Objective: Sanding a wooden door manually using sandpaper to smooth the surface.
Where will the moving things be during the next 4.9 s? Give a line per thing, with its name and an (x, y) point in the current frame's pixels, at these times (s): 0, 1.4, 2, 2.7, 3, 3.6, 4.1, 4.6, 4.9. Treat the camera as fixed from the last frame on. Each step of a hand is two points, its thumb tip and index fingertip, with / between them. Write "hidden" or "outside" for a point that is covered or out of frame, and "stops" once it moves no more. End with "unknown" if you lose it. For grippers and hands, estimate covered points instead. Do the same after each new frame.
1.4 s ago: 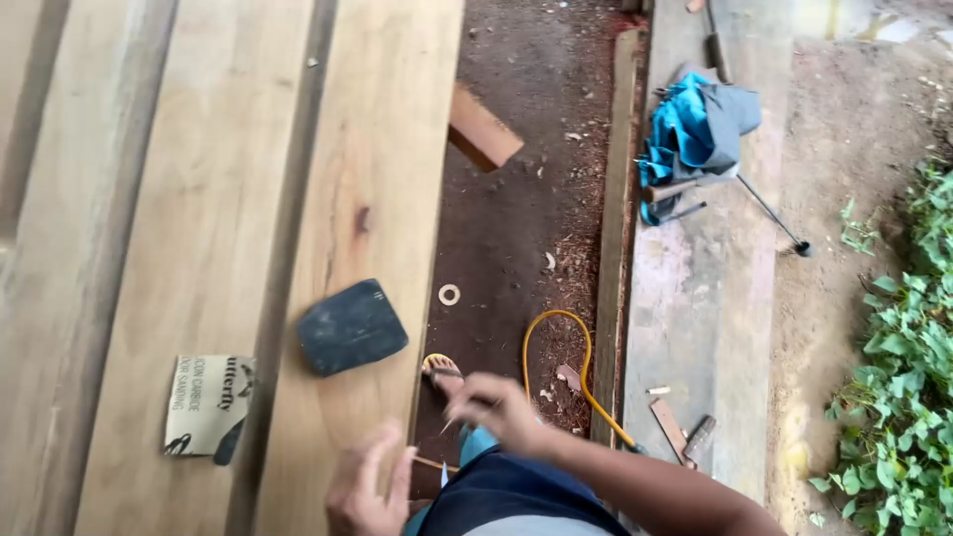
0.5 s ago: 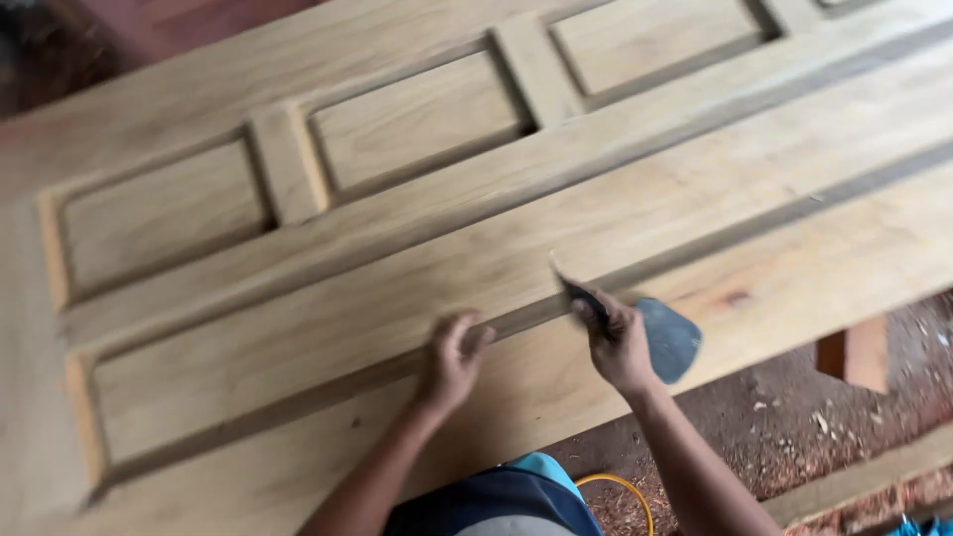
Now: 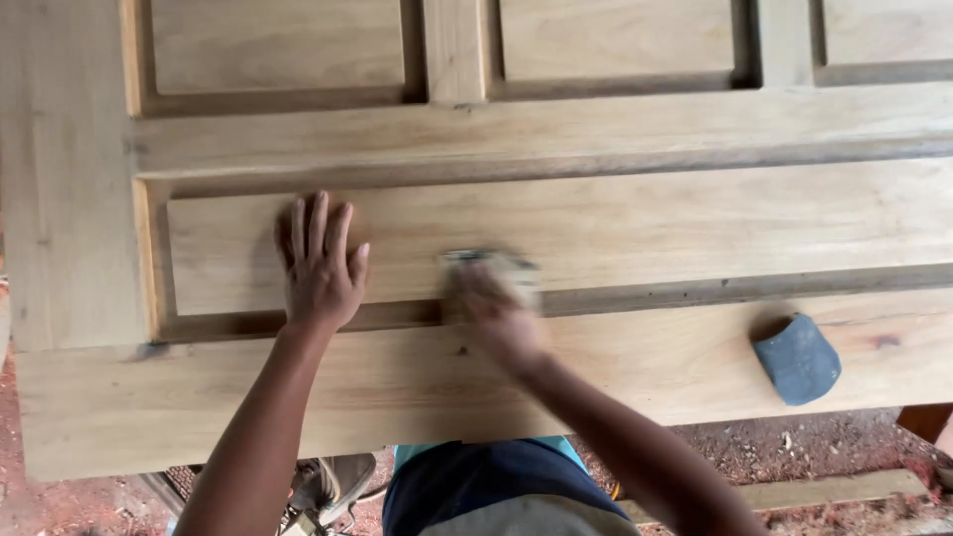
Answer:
folded sandpaper with butterfly-printed backing: (491, 283) (454, 287) (689, 246) (526, 203) (464, 200) (632, 191) (728, 186) (668, 185) (685, 201)
left hand: (365, 245)/(347, 209) (354, 232)/(343, 197) stops
right hand: (463, 320)/(453, 287) (470, 321)/(438, 294) (678, 293)/(667, 242) (530, 237)/(501, 219) (436, 217)/(436, 194) (595, 223)/(571, 192) (709, 214)/(702, 180) (659, 204)/(663, 185) (665, 201)/(647, 204)

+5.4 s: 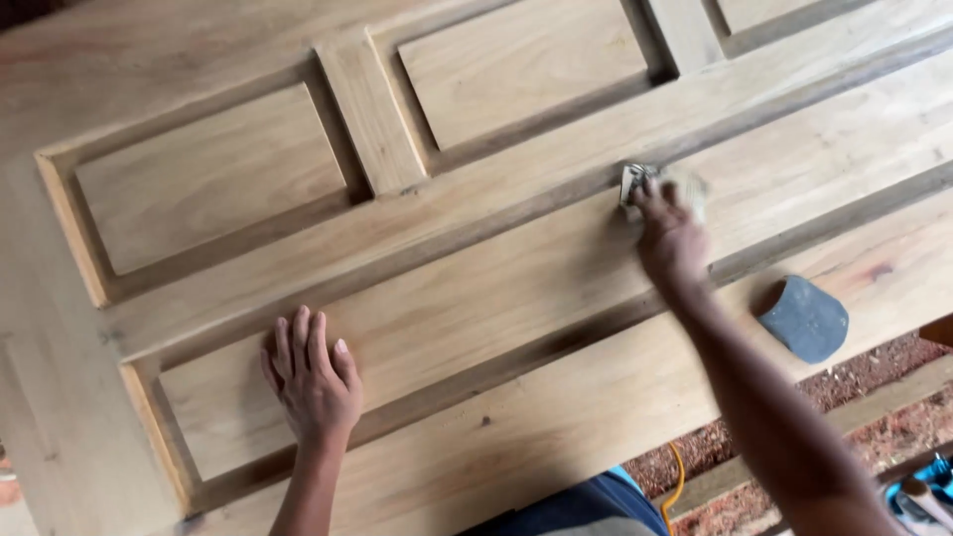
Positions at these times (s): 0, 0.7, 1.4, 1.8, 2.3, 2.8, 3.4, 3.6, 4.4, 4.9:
folded sandpaper with butterfly-printed backing: (661, 195) (707, 306) (476, 334) (463, 332) (458, 328) (509, 297) (670, 270) (509, 344) (493, 354) (489, 344)
left hand: (335, 343)/(319, 317) (462, 346)/(452, 320) (485, 348)/(513, 315) (457, 352)/(497, 317) (459, 350)/(491, 318) (525, 318)/(553, 291) (702, 283)/(706, 260) (513, 357)/(542, 339) (512, 369)/(526, 353) (494, 369)/(526, 334)
right hand: (655, 223)/(636, 191) (735, 293)/(741, 307) (788, 326)/(810, 282) (783, 310)/(812, 275) (783, 310)/(808, 275) (786, 308)/(810, 274) (799, 309)/(820, 276) (798, 306)/(819, 275) (799, 308)/(818, 277) (863, 318)/(882, 289)

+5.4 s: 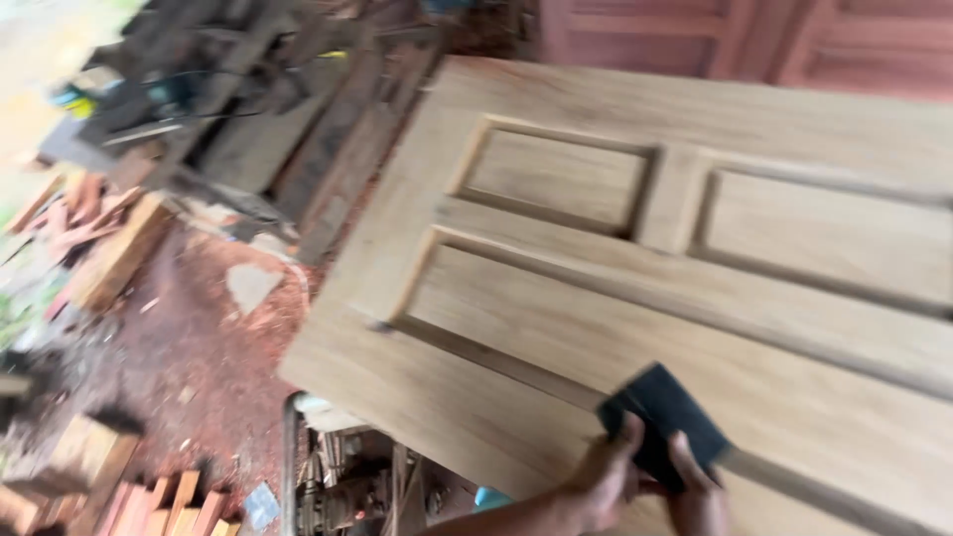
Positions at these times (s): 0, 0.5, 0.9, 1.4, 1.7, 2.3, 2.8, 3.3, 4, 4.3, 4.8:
folded sandpaper with butterfly-printed backing: (661, 426) (479, 323) (488, 322) (499, 321) (489, 311) (438, 277) (465, 293) (473, 302) (485, 313) (454, 301) (537, 331)
left hand: (633, 421)/(664, 437) (402, 254)/(381, 237) (390, 223)/(371, 199) (406, 231)/(381, 206) (404, 233)/(383, 207) (402, 231)/(383, 205) (404, 232)/(385, 206) stops
right hand: (687, 444)/(672, 434) (438, 314)/(436, 291) unknown

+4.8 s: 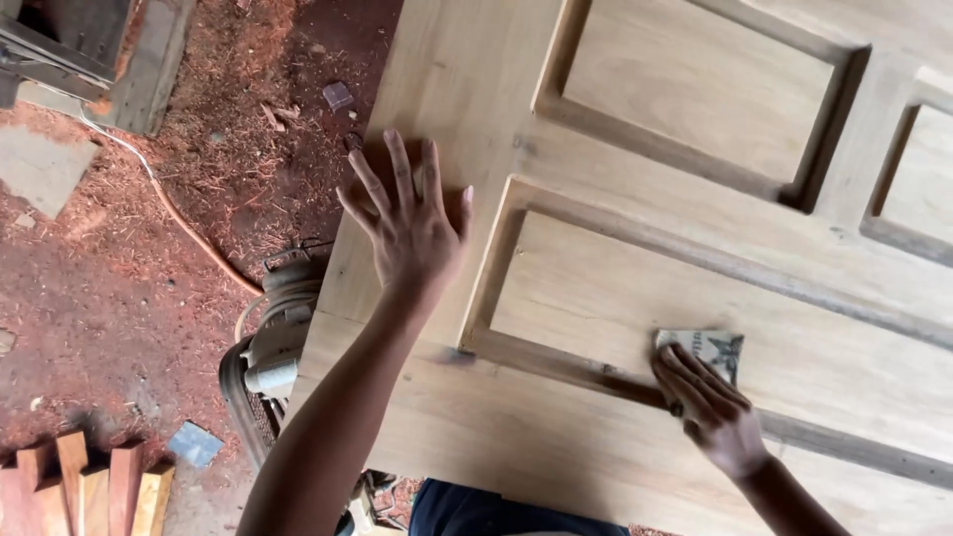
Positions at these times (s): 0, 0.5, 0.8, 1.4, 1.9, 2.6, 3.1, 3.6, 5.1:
folded sandpaper with butterfly-printed backing: (698, 366) (664, 310) (678, 308) (815, 376) (694, 437) (688, 446) (794, 354) (740, 305) (627, 293)
left hand: (465, 195)/(427, 143) (468, 199)/(429, 147) (464, 198)/(428, 148) (497, 218)/(487, 190) (672, 422)/(666, 418) (645, 432)/(624, 416) (506, 182)/(471, 138) (509, 172)/(471, 127) (496, 172)/(468, 132)
right hand: (670, 398)/(639, 359) (636, 333)/(609, 302) (650, 331)/(618, 302) (828, 377)/(821, 387) (739, 446)/(763, 431) (697, 456)/(671, 422) (767, 362)/(747, 332) (720, 319)/(696, 299) (587, 310)/(570, 295)

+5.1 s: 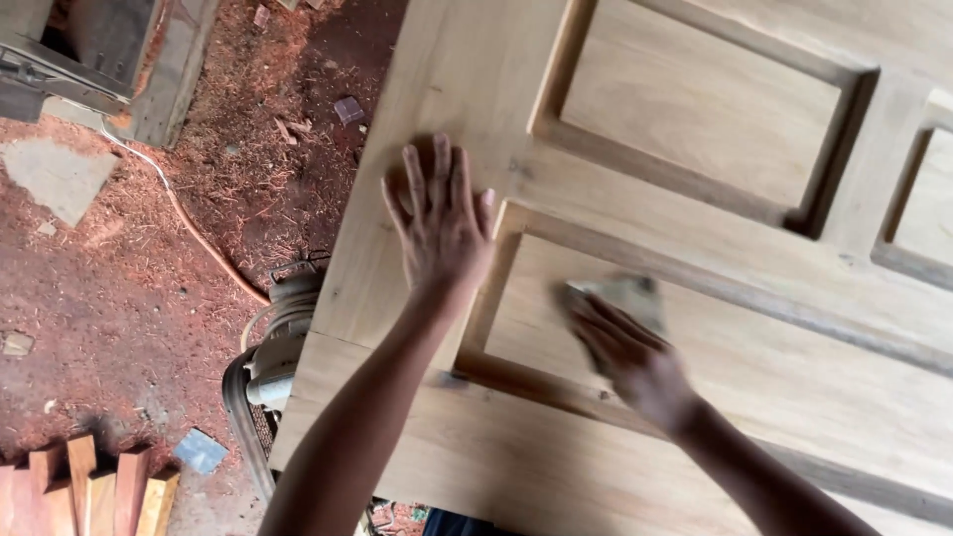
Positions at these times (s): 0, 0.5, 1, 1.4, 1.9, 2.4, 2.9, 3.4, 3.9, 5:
folded sandpaper with butterfly-printed backing: (615, 316) (537, 273) (631, 306) (622, 294) (622, 268) (601, 270) (589, 266) (532, 269) (539, 307) (623, 375)
left hand: (487, 188)/(459, 147) (486, 190)/(459, 150) (490, 187)/(465, 148) (489, 184)/(466, 147) (494, 187)/(476, 151) (502, 188)/(486, 150) (499, 188)/(485, 152) (499, 188)/(480, 151) (489, 183)/(478, 151) (553, 335)/(536, 336)
right hand: (574, 332)/(556, 315) (507, 293)/(497, 279) (594, 322)/(572, 298) (588, 307)/(556, 285) (596, 297)/(587, 273) (577, 288)/(577, 260) (574, 284)/(565, 253) (664, 366)/(679, 325) (530, 334)/(507, 310) (623, 337)/(617, 323)

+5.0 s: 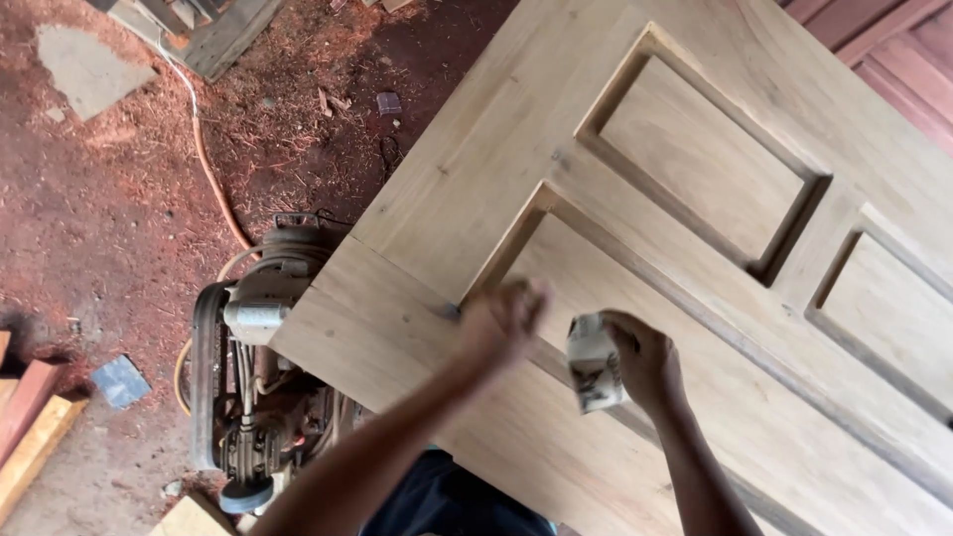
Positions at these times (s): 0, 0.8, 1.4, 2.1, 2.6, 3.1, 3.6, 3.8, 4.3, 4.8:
folded sandpaper with butterfly-printed backing: (596, 362) (555, 280) (544, 268) (533, 277) (586, 327) (528, 295) (562, 321) (521, 292) (645, 350) (665, 363)
left hand: (555, 297)/(540, 296) (500, 154)/(476, 125) (504, 154)/(475, 121) (510, 160)/(481, 125) (511, 153)/(483, 124) (511, 159)/(482, 125) (511, 156)/(483, 127) (512, 156)/(483, 123) (511, 160)/(484, 127) (506, 153)/(486, 125)
right hand: (603, 327)/(599, 318) (529, 289)/(556, 275) (519, 278)/(538, 264) (500, 287)/(525, 278) (546, 318)/(566, 311) (505, 302)/(523, 293) (525, 316)/(541, 304) (495, 296)/(511, 289) (612, 370)/(670, 339) (662, 386)/(652, 339)

